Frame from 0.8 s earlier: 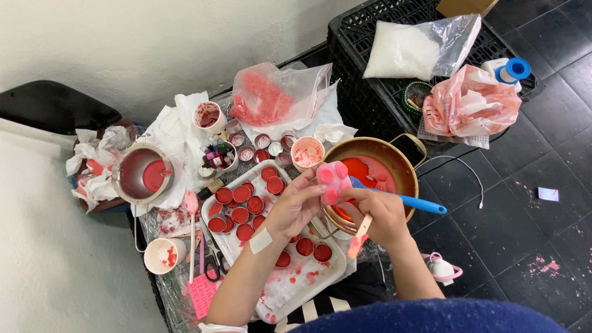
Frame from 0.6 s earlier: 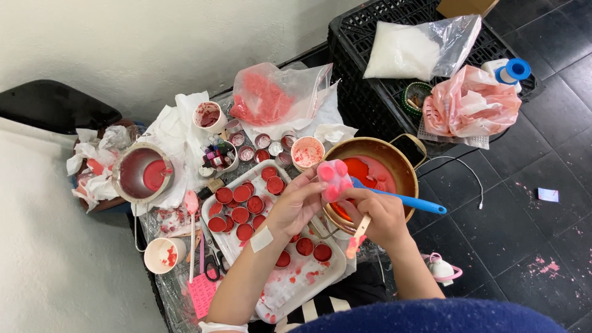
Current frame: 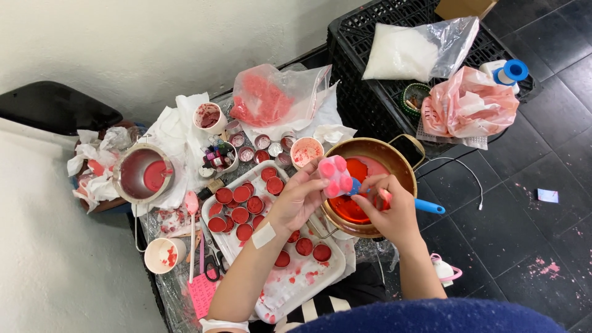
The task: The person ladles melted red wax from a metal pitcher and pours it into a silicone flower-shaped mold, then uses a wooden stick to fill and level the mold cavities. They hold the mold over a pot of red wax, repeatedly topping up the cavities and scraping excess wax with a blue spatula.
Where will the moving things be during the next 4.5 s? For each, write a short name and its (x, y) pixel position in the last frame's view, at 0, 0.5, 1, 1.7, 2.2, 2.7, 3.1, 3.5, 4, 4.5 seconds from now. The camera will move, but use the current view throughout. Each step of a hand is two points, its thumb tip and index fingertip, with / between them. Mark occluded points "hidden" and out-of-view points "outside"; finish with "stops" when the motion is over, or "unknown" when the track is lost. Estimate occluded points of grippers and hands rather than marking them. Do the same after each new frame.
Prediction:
pink silicone flower mold: (335, 175) (293, 187) (255, 204) (159, 252) (145, 251) (145, 245) (144, 246) (145, 246) (154, 244) (165, 245)
wax-coated wooden stick: (383, 195) (365, 164) (355, 168) (181, 184) (158, 165) (157, 172) (157, 169) (156, 163) (160, 169) (163, 169)
left hand: (325, 180)/(331, 158) (294, 188)/(291, 166) (250, 201)/(250, 182) (135, 254)/(142, 239) (121, 253)/(129, 243) (119, 250)/(129, 238) (118, 251)/(128, 238) (119, 251)/(130, 238) (126, 247)/(139, 235) (143, 243)/(149, 229)
right hand: (357, 198)/(377, 197) (368, 184)/(355, 176) (362, 177)/(355, 164) (196, 189)/(193, 188) (167, 165)/(164, 162) (153, 173)/(168, 168) (156, 170)/(158, 166) (165, 168)/(167, 165) (166, 164)/(160, 162) (157, 180)/(166, 173)

